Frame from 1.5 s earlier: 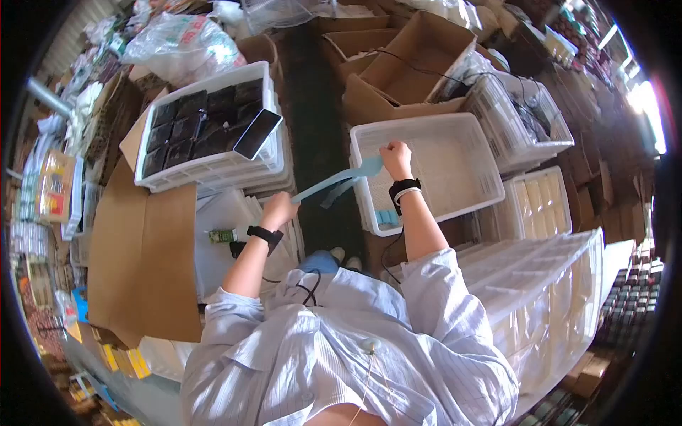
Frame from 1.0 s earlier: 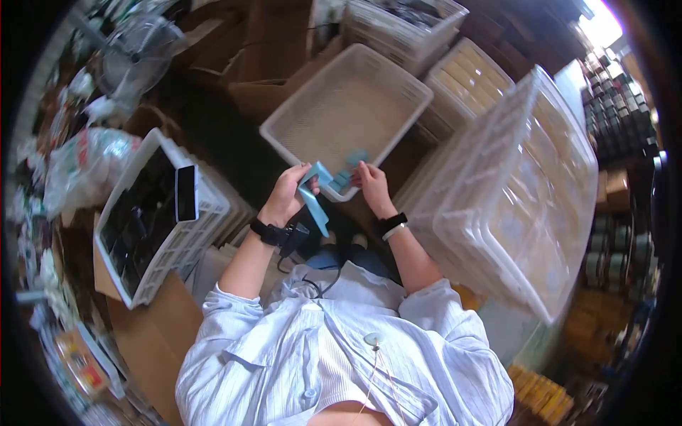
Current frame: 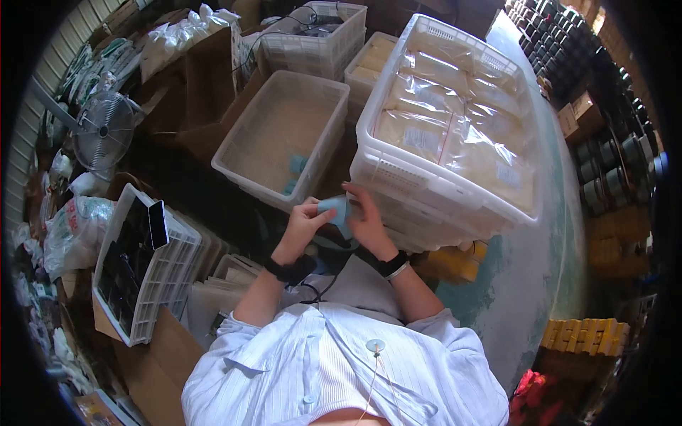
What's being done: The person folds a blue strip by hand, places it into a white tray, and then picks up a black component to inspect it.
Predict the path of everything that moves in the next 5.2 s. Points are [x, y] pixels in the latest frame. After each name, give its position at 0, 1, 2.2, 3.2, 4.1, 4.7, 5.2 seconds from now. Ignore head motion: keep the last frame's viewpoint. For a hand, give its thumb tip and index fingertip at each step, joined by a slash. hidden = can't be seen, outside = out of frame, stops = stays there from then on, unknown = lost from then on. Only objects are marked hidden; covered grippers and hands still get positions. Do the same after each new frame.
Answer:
light blue strip: [336, 210] [348, 212] [351, 202] [368, 201] [378, 213] [378, 204] [370, 207]
left hand: [335, 213]/[333, 214] [338, 201]/[337, 190] [343, 194]/[343, 183] [355, 195]/[362, 187] [374, 217]/[378, 206] [368, 209]/[372, 196] [371, 211]/[374, 198]
right hand: [343, 207]/[344, 193] [349, 200]/[344, 196] [362, 199]/[356, 187] [373, 197]/[374, 192] [383, 210]/[385, 204] [384, 208]/[385, 196] [375, 211]/[374, 197]

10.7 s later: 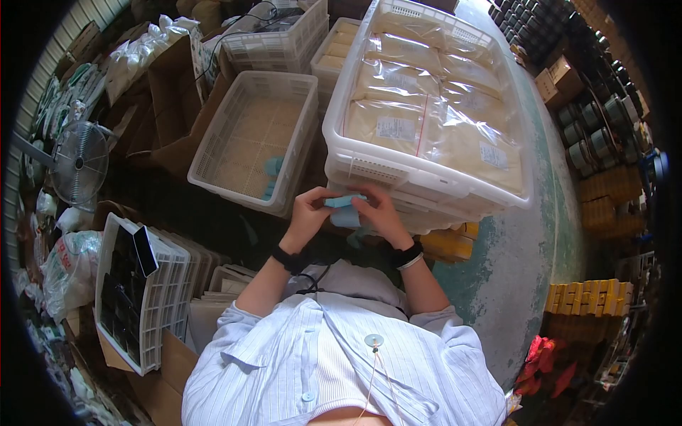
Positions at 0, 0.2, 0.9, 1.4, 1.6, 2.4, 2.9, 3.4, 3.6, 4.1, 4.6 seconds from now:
light blue strip: [344, 206] [343, 206] [339, 208] [305, 200] [284, 185] [250, 148] [243, 145] [238, 135] [248, 141] [250, 130] [245, 143]
left hand: [340, 207]/[341, 195] [342, 209]/[343, 196] [337, 208]/[341, 194] [301, 203]/[303, 185] [279, 198]/[278, 179] [245, 152]/[250, 137] [241, 147]/[243, 130] [232, 136]/[231, 129] [239, 154]/[243, 151] [239, 148]/[239, 146] [236, 140]/[236, 137]
right hand: [352, 203]/[349, 191] [352, 205]/[349, 193] [349, 204]/[350, 192] [310, 198]/[310, 187] [287, 182]/[288, 170] [256, 149]/[255, 147] [242, 142]/[245, 129] [236, 148]/[244, 128] [255, 103]/[258, 93] [258, 104]/[254, 101] [243, 142]/[259, 108]

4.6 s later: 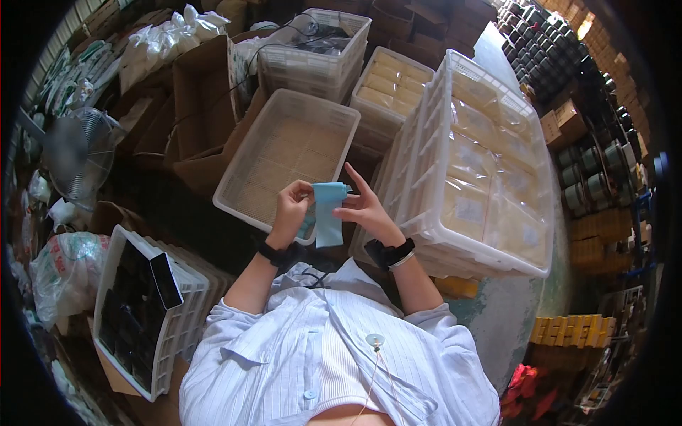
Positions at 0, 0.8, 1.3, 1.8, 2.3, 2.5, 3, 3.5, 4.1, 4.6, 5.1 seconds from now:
light blue strip: [329, 203] [346, 207] [348, 202] [326, 221] [292, 185] [303, 195] hidden hidden hidden hidden hidden
bunch of rolled blue strips: [307, 224] [307, 224] [307, 224] [307, 224] [307, 224] [307, 224] [294, 226] [293, 228] [293, 233] [235, 241] [266, 392]
left hand: [313, 194]/[315, 192] [336, 208]/[337, 195] [339, 210]/[343, 196] [324, 225]/[325, 213] [264, 211]/[260, 211] [265, 218]/[265, 218] [265, 227]/[266, 228] [269, 239]/[269, 239] [270, 246]/[272, 247] [236, 264]/[246, 252] [254, 384]/[247, 375]
right hand: [337, 208]/[347, 166] [350, 204]/[349, 192] [351, 207]/[349, 190] [331, 226]/[331, 219] [290, 188]/[291, 181] [304, 196]/[304, 185] [288, 219]/[298, 212] [291, 233]/[294, 227] [293, 238]/[296, 235] [239, 236]/[235, 231] [270, 377]/[257, 382]

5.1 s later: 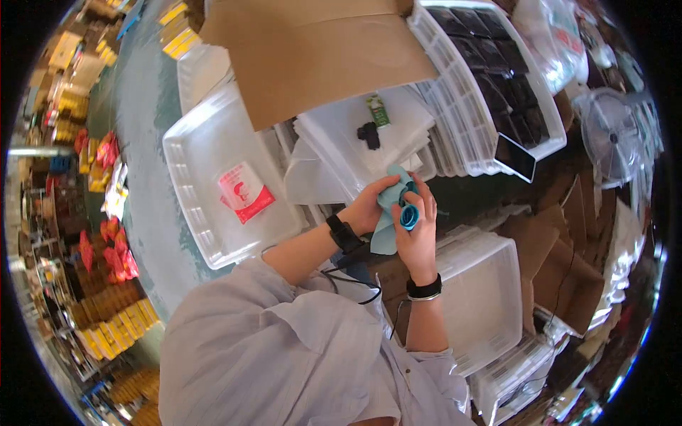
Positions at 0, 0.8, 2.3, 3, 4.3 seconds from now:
bunch of rolled blue strips: [396, 204] [250, 222] [272, 213] stops
light blue strip: hidden [277, 184] [263, 111] [294, 157] [284, 170]
left hand: [396, 175]/[412, 179] [240, 217]/[248, 212] [260, 216]/[258, 213] [262, 156]/[290, 162] [281, 185]/[277, 185]
right hand: [396, 211]/[405, 193] [267, 203]/[270, 204] [268, 127]/[265, 121] [316, 172]/[315, 166] [272, 144]/[275, 140]

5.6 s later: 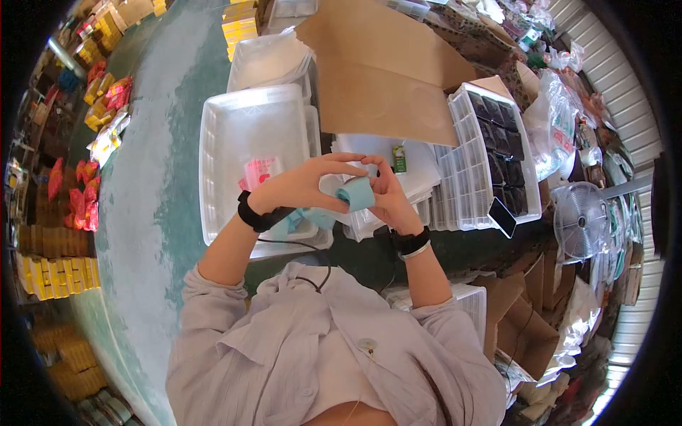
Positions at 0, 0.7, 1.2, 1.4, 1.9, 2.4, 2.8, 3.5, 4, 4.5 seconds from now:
light blue strip: [357, 194] [357, 170] [377, 164] [377, 159] [376, 144] [362, 140] [359, 140] [345, 141] [337, 141] [342, 127]
left hand: [344, 212]/[365, 169] [357, 183]/[361, 141] [364, 170]/[368, 133] [365, 159]/[368, 134] [375, 144]/[381, 118] [360, 139]/[363, 116] [356, 143]/[355, 119] [348, 146]/[348, 122] [347, 143]/[344, 125] [353, 137]/[349, 108]
right hand: [364, 194]/[362, 161] [366, 194]/[370, 162] [373, 175]/[372, 148] [377, 168]/[381, 142] [392, 137]/[395, 116] [377, 138]/[379, 123] [370, 144]/[373, 124] [369, 140]/[371, 119] [362, 149]/[367, 130] [365, 145]/[377, 128]

